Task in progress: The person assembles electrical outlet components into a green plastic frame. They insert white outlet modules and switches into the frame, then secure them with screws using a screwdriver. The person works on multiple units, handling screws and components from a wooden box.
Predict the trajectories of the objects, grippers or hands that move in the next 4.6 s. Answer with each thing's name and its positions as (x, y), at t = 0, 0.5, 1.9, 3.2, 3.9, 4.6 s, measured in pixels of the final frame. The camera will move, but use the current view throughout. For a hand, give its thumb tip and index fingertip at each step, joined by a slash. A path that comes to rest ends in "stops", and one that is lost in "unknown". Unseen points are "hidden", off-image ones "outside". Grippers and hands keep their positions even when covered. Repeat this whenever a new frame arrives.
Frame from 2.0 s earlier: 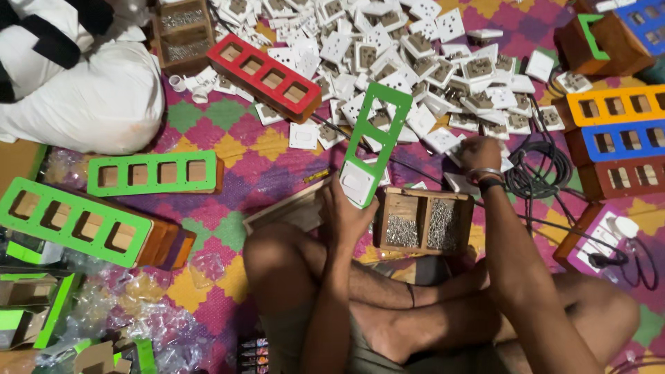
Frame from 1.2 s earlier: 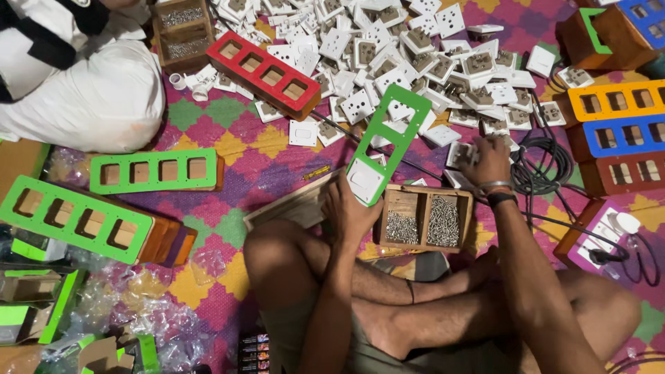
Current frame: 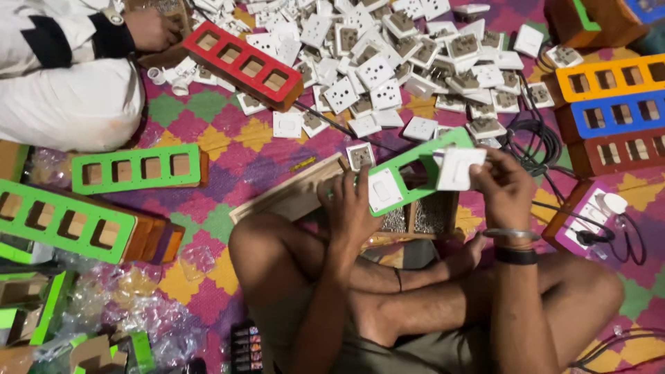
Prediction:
green four-slot faceplate: (400, 182) (410, 185) (406, 194) (387, 192) (391, 193) (384, 190)
white switch module: (459, 169) (441, 180) (417, 193) (400, 188) (402, 190) (394, 183)
left hand: (383, 211)/(365, 166) (391, 214)/(377, 171) (384, 222)/(376, 171) (382, 213)/(383, 168) (391, 215)/(383, 172) (385, 213)/(375, 168)
right hand: (475, 169)/(481, 149) (453, 196)/(458, 200) (468, 185)/(459, 183) (422, 205)/(419, 201) (420, 200)/(421, 204) (434, 206)/(438, 204)

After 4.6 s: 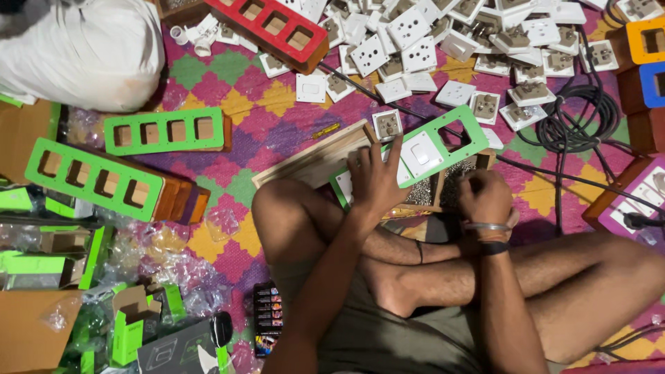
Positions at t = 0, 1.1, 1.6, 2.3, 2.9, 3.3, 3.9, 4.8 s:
green four-slot faceplate: (408, 161) (412, 164) (414, 167) (419, 159) (411, 162) (422, 176) (428, 178) (414, 168)
white switch module: (420, 154) (424, 158) (428, 160) (430, 154) (423, 153) (441, 173) (446, 175) (428, 161)
left hand: (409, 186)/(399, 137) (409, 195)/(403, 142) (408, 191)/(408, 140) (416, 185)/(406, 138) (410, 183)/(398, 136) (411, 200)/(422, 150) (425, 202)/(426, 151) (411, 187)/(405, 142)
right hand: (464, 179)/(469, 178) (446, 179)/(450, 178) (435, 181)/(431, 178) (462, 166)/(465, 182) (463, 183)/(464, 180) (469, 169)/(466, 165) (471, 161)/(479, 164) (474, 177)/(474, 189)

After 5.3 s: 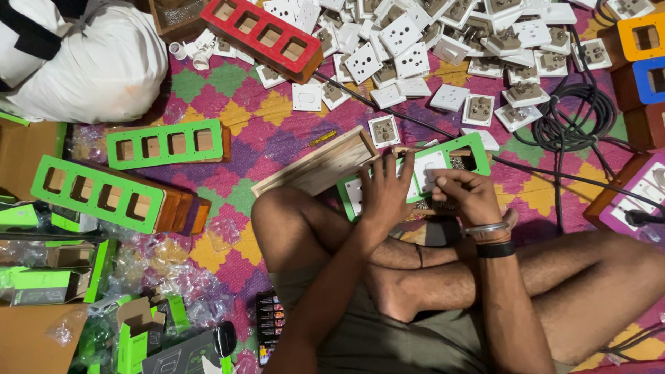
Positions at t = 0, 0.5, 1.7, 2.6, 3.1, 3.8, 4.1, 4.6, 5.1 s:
green four-slot faceplate: (414, 178) (420, 182) (423, 181) (429, 177) (381, 162) (383, 182) (392, 186) (393, 188) (389, 190)
white switch module: (430, 170) (436, 176) (437, 178) (439, 172) (418, 168) (388, 161) (399, 164) stops
left hand: (408, 202)/(410, 152) (414, 207)/(417, 154) (418, 211)/(420, 152) (431, 214)/(465, 174) (385, 181)/(384, 134) (365, 188)/(397, 175) (376, 190)/(414, 174) (377, 193)/(413, 182) (369, 185)/(409, 180)
right hand: (443, 180)/(437, 176) (441, 180)/(444, 179) (446, 165)/(454, 162) (486, 152)/(491, 145) (408, 189)/(409, 179) (399, 193)/(404, 192) (416, 168)/(415, 167) (416, 160)/(412, 165) (411, 160)/(411, 161)

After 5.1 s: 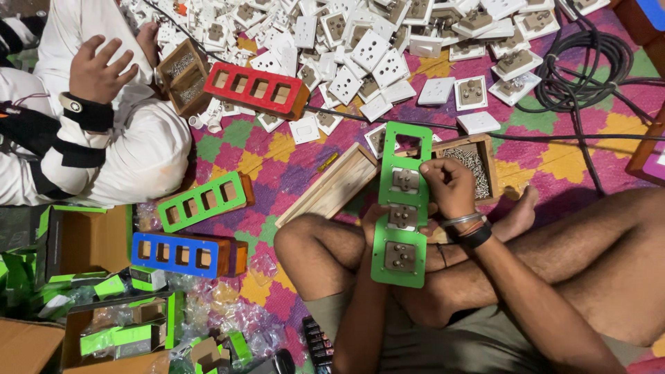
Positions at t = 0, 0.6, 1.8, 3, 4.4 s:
right hand: (424, 169)/(426, 169) (426, 170)/(426, 167) (445, 182)/(435, 180) (426, 190)/(422, 189) (426, 191)/(423, 194)

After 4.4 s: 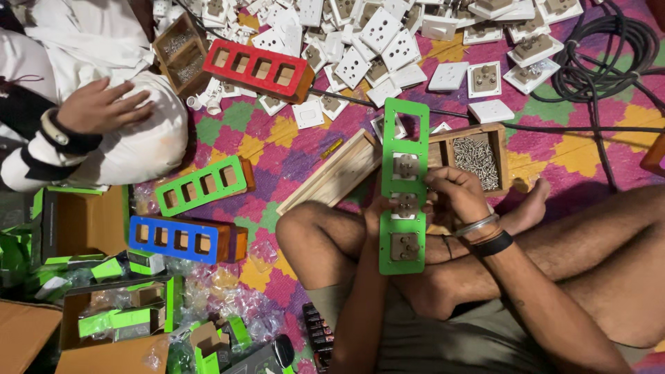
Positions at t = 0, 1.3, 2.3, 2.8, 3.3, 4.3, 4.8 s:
right hand: (431, 177)/(428, 180) (436, 193)/(425, 186) (438, 174)/(436, 178) (437, 173)/(436, 180) (443, 174)/(436, 169) (432, 198)/(436, 196) (434, 197)/(440, 183)

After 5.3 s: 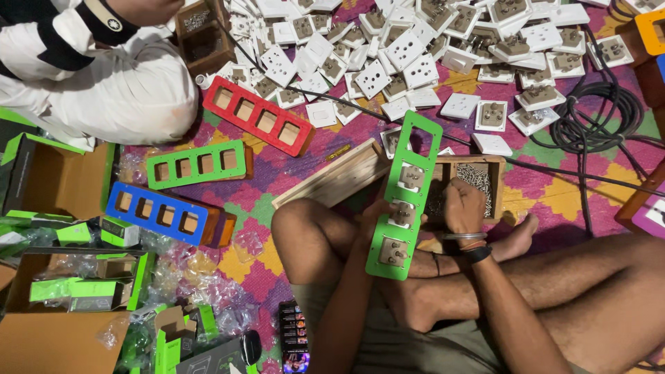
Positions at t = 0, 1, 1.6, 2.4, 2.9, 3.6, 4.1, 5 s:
green four-slot faceplate: (403, 196) (422, 215) (421, 216) (428, 221) (437, 218) (401, 170) (410, 178) (432, 198)
white switch module: (410, 177) (433, 201) (430, 201) (440, 209) (450, 205) (404, 154) (416, 162) (444, 182)
left hand: (396, 211)/(418, 195) (416, 227)/(428, 179) (417, 226)/(427, 181) (422, 238)/(435, 188) (420, 234)/(439, 194) (382, 203)/(395, 170) (392, 209)/(395, 171) (420, 225)/(427, 188)
right hand: (452, 184)/(450, 192) (444, 185)/(441, 182) (441, 185)/(445, 181) (458, 183)/(470, 180) (461, 179)/(461, 186) (431, 208)/(432, 198) (439, 212)/(436, 208) (442, 196)/(441, 185)

